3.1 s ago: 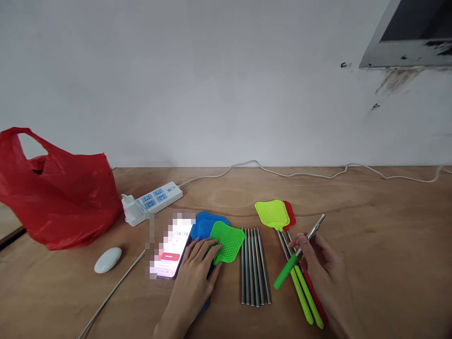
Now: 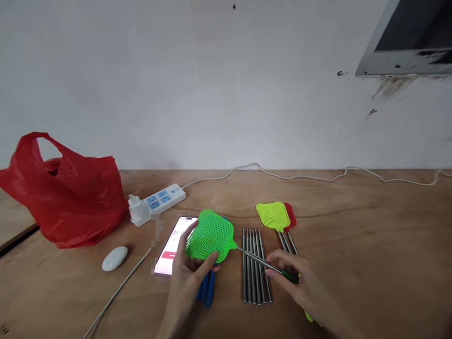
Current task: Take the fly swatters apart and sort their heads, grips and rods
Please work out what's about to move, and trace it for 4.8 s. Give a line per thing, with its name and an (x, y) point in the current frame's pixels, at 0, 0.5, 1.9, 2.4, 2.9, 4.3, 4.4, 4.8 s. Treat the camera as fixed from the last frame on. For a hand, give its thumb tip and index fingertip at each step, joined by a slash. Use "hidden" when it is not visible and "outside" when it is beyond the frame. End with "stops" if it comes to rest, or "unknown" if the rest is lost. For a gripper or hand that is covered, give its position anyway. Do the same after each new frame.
green swatter head: (211, 236) (209, 236) (219, 239) (274, 205) (258, 217) stops
metal rod with green grip: (275, 268) (279, 269) (285, 280) (295, 253) (279, 273) stops
blue swatter grip: (210, 290) (210, 290) (210, 290) (210, 290) (213, 290) (229, 269) (230, 270) (233, 272)
telescopic metal rod: (266, 268) (266, 268) (266, 268) (266, 268) (266, 268) (269, 262) (271, 261) (298, 250)
left hand: (220, 251)/(200, 226) (217, 249)/(194, 221) (224, 253)/(204, 221) (213, 253)/(206, 268) (216, 266)/(214, 273) (230, 269)/(227, 274) (231, 269)/(228, 273) (235, 272)/(230, 277)
right hand: (266, 269)/(267, 272) (268, 267)/(266, 268) (270, 272)/(263, 265) (287, 250)/(281, 250) (281, 260)/(275, 249) (275, 271)/(279, 278) (277, 268)/(281, 275) (279, 258)/(282, 257)

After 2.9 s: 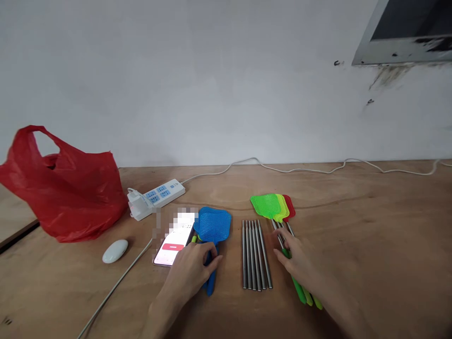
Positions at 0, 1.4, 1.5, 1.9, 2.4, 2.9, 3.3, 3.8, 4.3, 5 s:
blue swatter grip: (212, 276) (228, 255) (228, 255) (231, 257) (235, 261) (235, 261) (234, 259) (234, 260) (239, 271) (240, 272)
telescopic metal rod: (266, 254) (268, 249) (270, 247) (295, 231) (288, 238) (283, 239) (283, 239) (281, 239) (285, 247) (273, 252)
left hand: (216, 255)/(214, 262) (230, 258)/(226, 262) (230, 258)/(228, 262) (234, 260)/(229, 265) (239, 264)/(234, 266) (238, 263)/(236, 265) (236, 260)/(234, 261) (238, 263)/(235, 263) (234, 273)/(230, 260) (234, 279)/(236, 279)
right hand: (280, 249)/(274, 239) (275, 260)/(278, 266) (276, 257)/(280, 263) (278, 245)/(280, 244) (272, 239)/(276, 240) (273, 233)/(276, 235) (275, 233)/(277, 236) (281, 230)/(279, 232) (282, 246)/(275, 245) (267, 258)/(261, 257)

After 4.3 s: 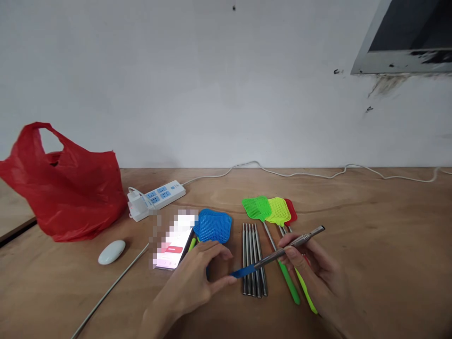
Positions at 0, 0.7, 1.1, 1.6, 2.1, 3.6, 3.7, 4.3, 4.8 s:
blue swatter grip: (242, 272) (243, 275) (279, 253) (276, 252) (277, 249) (282, 261) (293, 267) (286, 256) (288, 253)
telescopic metal rod: (290, 247) (278, 254) (340, 240) (296, 230) (298, 221) (288, 216) (289, 214) (256, 250) (258, 244)
blue swatter head: (215, 227) (215, 227) (215, 227) (215, 227) (215, 227) (220, 238) (223, 237) (215, 237) (215, 234)
left hand: (234, 277)/(231, 263) (234, 284)/(236, 284) (218, 254)/(221, 257) (221, 251)/(223, 257) (214, 247)/(215, 232) (221, 255)/(210, 243) (225, 256)/(213, 238) (221, 243)/(209, 223) (223, 242)/(207, 218)
right hand: (284, 248)/(277, 247) (269, 261)/(263, 260) (319, 246)/(314, 242) (286, 235)/(282, 241) (281, 232)/(276, 240) (278, 231)/(275, 246) (283, 231)/(277, 243) (263, 253)/(277, 271) (263, 246)/(268, 260)

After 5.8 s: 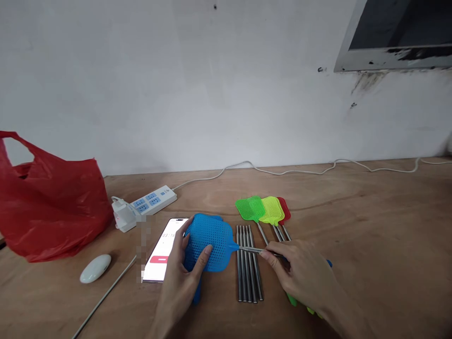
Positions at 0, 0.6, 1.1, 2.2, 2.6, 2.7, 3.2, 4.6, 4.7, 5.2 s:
blue swatter grip: (286, 259) (256, 296) (223, 271) (220, 275) (207, 268) (206, 272) hidden hidden hidden hidden
telescopic metal rod: (257, 250) (273, 239) (258, 244) (247, 266) (246, 258) (248, 263) (248, 283) (243, 281) (242, 281) (240, 276)
blue swatter head: (211, 244) (288, 188) (311, 207) (299, 237) (327, 236) (334, 241) (320, 263) (341, 256) (340, 256) (333, 255)
left hand: (209, 243)/(194, 219) (185, 235)/(175, 218) (236, 270)/(238, 272) (229, 276)/(229, 280) (222, 271)/(220, 283) (214, 271)/(214, 281) (236, 288)/(229, 298) (207, 292)/(201, 304) (203, 292)/(198, 303) (203, 287)/(195, 299)
right hand: (263, 251)/(271, 266) (271, 234)/(263, 243) (266, 236)/(252, 246) (261, 262)/(261, 266) (280, 249)/(279, 259) (287, 247)/(285, 257) (259, 279)/(261, 285) (283, 268)/(287, 281) (283, 270)/(282, 274) (291, 266)/(284, 279)

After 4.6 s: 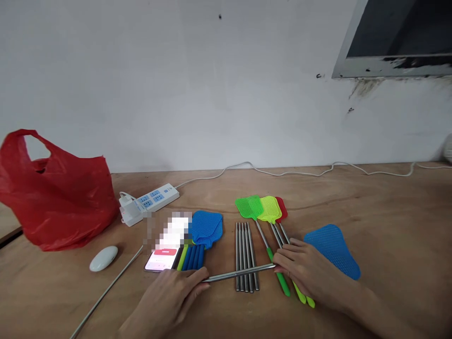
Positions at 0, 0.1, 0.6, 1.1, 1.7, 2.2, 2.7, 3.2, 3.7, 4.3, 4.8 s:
blue swatter grip: hidden hidden hidden hidden hidden (218, 265) (228, 263) (249, 259) (301, 271) (303, 283) (303, 283)
telescopic metal rod: (241, 272) (240, 272) (238, 268) (234, 275) (229, 274) (248, 247) (256, 245) (273, 235) (283, 232) (280, 229) (280, 229)
blue swatter head: (332, 250) (331, 251) (325, 250) (285, 264) (278, 265) (293, 223) (298, 220) (310, 203) (270, 198) (269, 207) (269, 207)
blue swatter grip: (199, 257) (199, 257) (199, 257) (199, 257) (199, 257) (199, 257) (199, 257) (199, 257) (199, 257) (201, 260) (213, 276)
left hand: (207, 280)/(201, 292) (204, 280)/(199, 291) (204, 276)/(196, 288) (211, 283)/(205, 290) (216, 281)/(211, 286) (214, 273)/(216, 276) (224, 276)/(224, 278) (234, 277)/(237, 278) (205, 262)/(198, 276) (204, 269)/(195, 284) (215, 279)/(207, 291)
right hand: (278, 262)/(282, 273) (278, 263)/(277, 267) (286, 260)/(279, 272) (266, 268)/(258, 252) (274, 248)/(277, 258) (319, 217)/(293, 233) (298, 225)/(278, 231) (280, 223)/(273, 228) (270, 218)/(274, 220) (277, 224)/(283, 222) (263, 238)/(265, 241)

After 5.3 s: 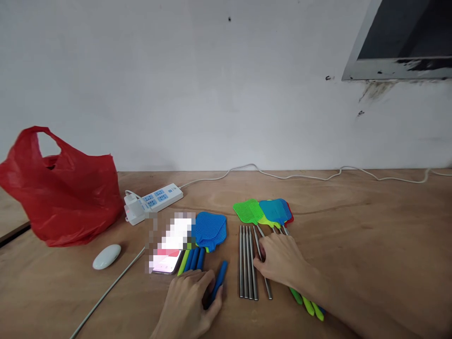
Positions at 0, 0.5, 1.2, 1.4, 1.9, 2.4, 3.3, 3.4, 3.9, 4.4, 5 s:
blue swatter grip: (218, 282) (233, 266) (241, 245) (242, 250) (272, 258) (274, 265) (297, 274) (298, 277) (300, 290) (297, 293) (297, 294)
telescopic metal rod: (263, 263) (277, 226) (280, 225) (277, 232) (282, 217) (280, 219) (270, 225) (266, 230) (253, 250) stops
blue swatter head: (210, 228) (210, 228) (210, 228) (210, 228) (213, 228) (214, 227) (214, 211) (214, 207) (218, 214) (217, 215) (219, 218)
left hand: (217, 284)/(211, 297) (226, 271)/(223, 276) (237, 252)/(231, 252) (241, 257)/(235, 257) (213, 226)/(212, 219) (219, 238)/(214, 228) (201, 211)/(197, 216) (205, 212)/(199, 217) (223, 226)/(217, 218) (224, 229)/(218, 224) (226, 232)/(221, 226)
right hand: (258, 256)/(265, 260) (274, 221)/(272, 228) (274, 227)/(266, 233) (264, 238)/(257, 242) (278, 220)/(275, 233) (276, 221)/(274, 236) (270, 225)/(263, 237) (265, 229)/(257, 237) (256, 255)/(245, 257) (254, 256)/(244, 252) (251, 257)/(244, 250)

